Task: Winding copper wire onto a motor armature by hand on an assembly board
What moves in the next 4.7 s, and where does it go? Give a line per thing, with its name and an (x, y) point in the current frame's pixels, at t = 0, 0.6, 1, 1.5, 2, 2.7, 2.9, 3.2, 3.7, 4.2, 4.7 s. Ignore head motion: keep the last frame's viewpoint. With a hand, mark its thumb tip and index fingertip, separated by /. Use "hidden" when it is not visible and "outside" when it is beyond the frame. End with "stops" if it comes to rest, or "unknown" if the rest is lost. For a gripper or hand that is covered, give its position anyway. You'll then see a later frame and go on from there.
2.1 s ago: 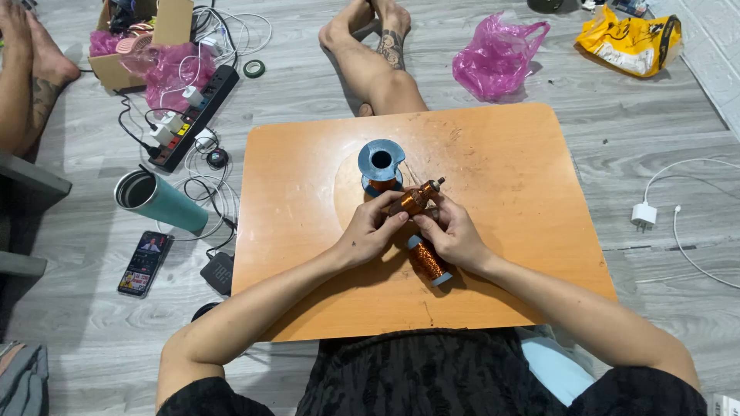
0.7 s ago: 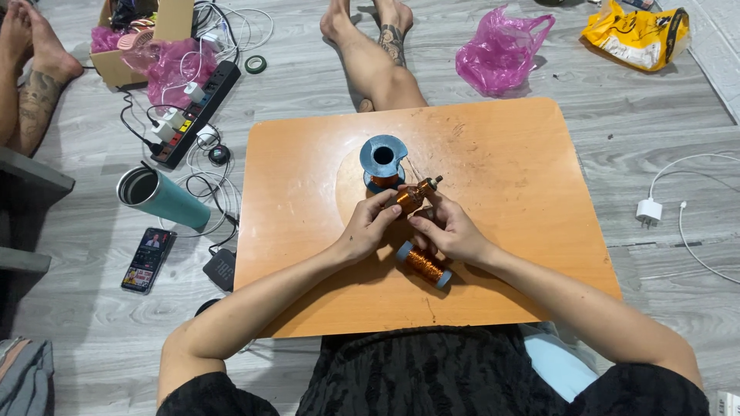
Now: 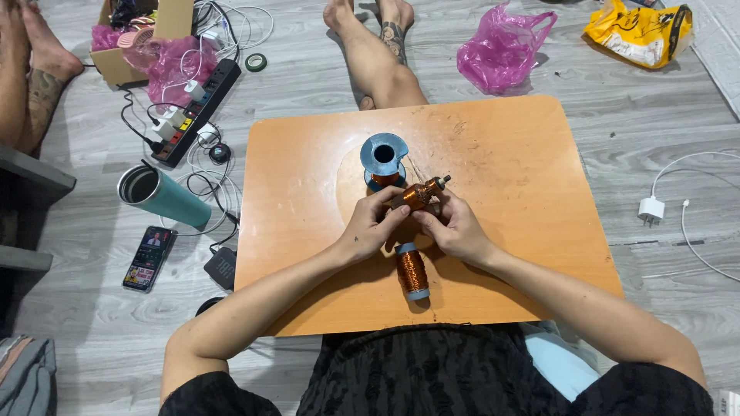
left hand: (407, 206)/(415, 198) (407, 202)/(412, 213) (408, 207)/(415, 205) (410, 205)/(412, 215) (409, 208)/(410, 209) (408, 203)/(409, 207) (407, 203)/(409, 216) (404, 204)/(409, 208) (406, 202)/(416, 196) (411, 204)/(413, 212) (412, 205)/(417, 201)
right hand: (416, 212)/(411, 201) (414, 214)/(410, 218) (415, 214)/(414, 207) (418, 217)/(411, 206) (411, 211)/(418, 221) (409, 206)/(419, 221) (404, 210)/(416, 236) (409, 213)/(397, 195) (415, 210)/(408, 195) (408, 203)/(407, 228) (410, 201)/(424, 232)

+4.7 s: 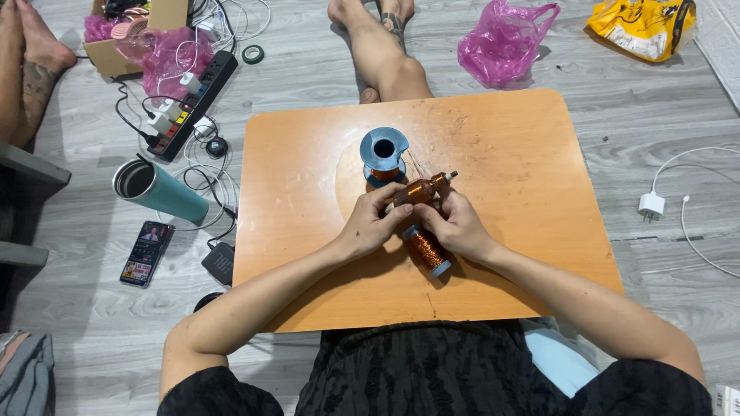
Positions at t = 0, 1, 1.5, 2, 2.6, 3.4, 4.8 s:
left hand: (413, 204)/(417, 200) (412, 205)/(413, 210) (415, 208)/(416, 207) (412, 204)/(399, 223) (411, 205)/(407, 215) (414, 207)/(413, 214) (409, 204)/(414, 210)
right hand: (411, 200)/(425, 231) (414, 206)/(418, 218) (418, 206)/(412, 194) (412, 213)/(402, 213) (418, 209)/(410, 194) (411, 209)/(412, 209) (413, 211)/(413, 196)

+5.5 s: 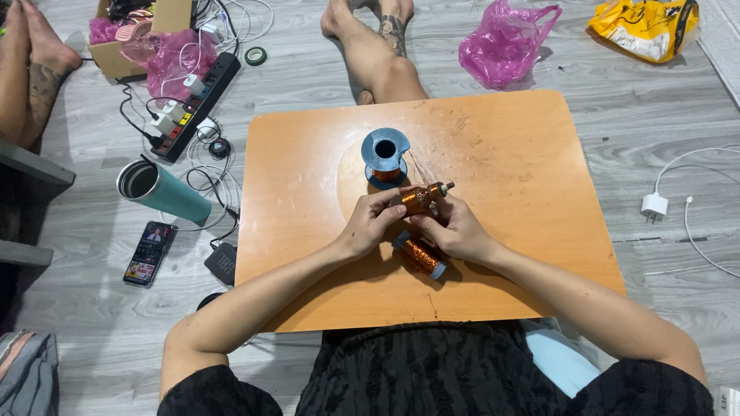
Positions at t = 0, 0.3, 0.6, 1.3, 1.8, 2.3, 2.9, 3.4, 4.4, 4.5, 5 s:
left hand: (412, 206)/(424, 205) (415, 204)/(418, 209) (413, 205)/(410, 216) (414, 200)/(416, 212) (411, 201)/(410, 220) (414, 204)/(420, 209) (409, 204)/(413, 217) (396, 191)/(420, 204) (411, 206)/(412, 214) (410, 206)/(410, 219) (413, 203)/(419, 205)
right hand: (413, 215)/(414, 215) (416, 213)/(414, 196) (412, 204)/(412, 211) (416, 213)/(414, 197) (413, 216)/(406, 204) (415, 219)/(413, 204) (411, 215)/(401, 180) (414, 207)/(414, 201) (409, 223)/(403, 198) (409, 219)/(404, 204) (411, 215)/(409, 202)

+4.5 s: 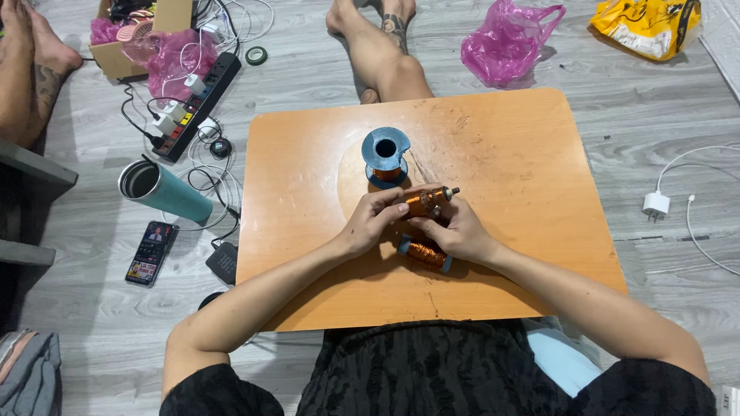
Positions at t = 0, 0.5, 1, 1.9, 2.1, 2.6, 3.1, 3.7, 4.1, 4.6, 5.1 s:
copper-wound motor armature: (422, 202) (424, 197) (417, 190) (422, 198) (421, 200) (422, 195) (414, 186) (422, 189) (418, 195) stops
left hand: (410, 205)/(410, 218) (414, 201)/(419, 204) (402, 194)/(412, 199) (414, 202)/(418, 216) (409, 205)/(422, 204) (409, 202)/(417, 201) (404, 197)/(408, 185) (408, 200)/(421, 190) (412, 199)/(418, 204) (415, 205)/(422, 205) (410, 203)/(415, 214)
right hand: (410, 218)/(404, 202) (412, 214)/(409, 201) (418, 208)/(407, 193) (410, 214)/(402, 196) (412, 213)/(410, 214) (412, 208)/(417, 219) (421, 206)/(407, 199) (423, 206)/(422, 172) (413, 213)/(405, 193) (416, 212)/(412, 210) (412, 213)/(411, 195)

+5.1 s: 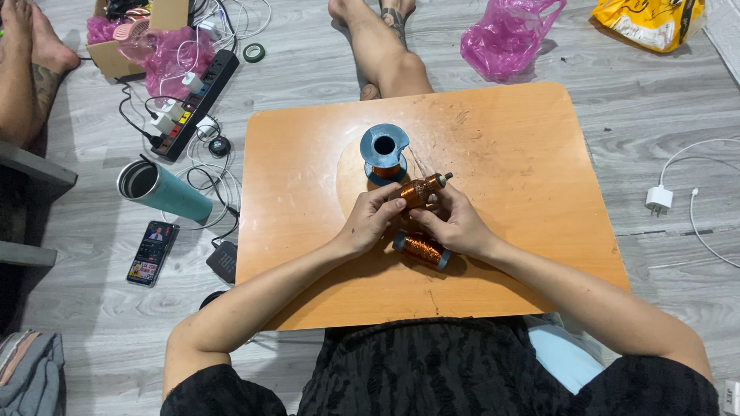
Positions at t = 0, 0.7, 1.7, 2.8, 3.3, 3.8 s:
copper-wound motor armature: (417, 192) (420, 192) (424, 192) (436, 180) stops
left hand: (409, 200)/(414, 211) (413, 200)/(411, 211) (404, 194)/(421, 182) (406, 311)/(439, 308) unknown
right hand: (411, 210)/(410, 192) (410, 210)/(411, 202) (421, 202)/(421, 186) (440, 183)/(439, 178) (437, 189)/(436, 178) (437, 189)/(437, 176)

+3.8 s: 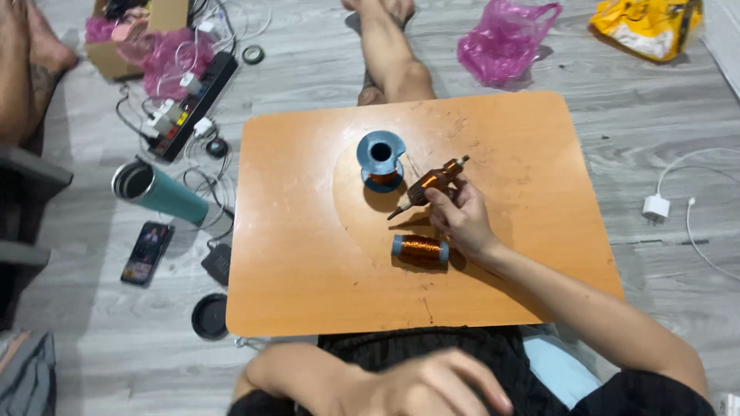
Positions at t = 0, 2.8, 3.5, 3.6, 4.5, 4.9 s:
copper-wound motor armature: (429, 187) (434, 186) (435, 180) (432, 177) (418, 181) (413, 186)
right hand: (431, 195)/(431, 181) (439, 187)/(436, 184) (439, 177)/(435, 179) (436, 174)/(434, 174) (417, 185)/(417, 180) (410, 192)/(411, 179)

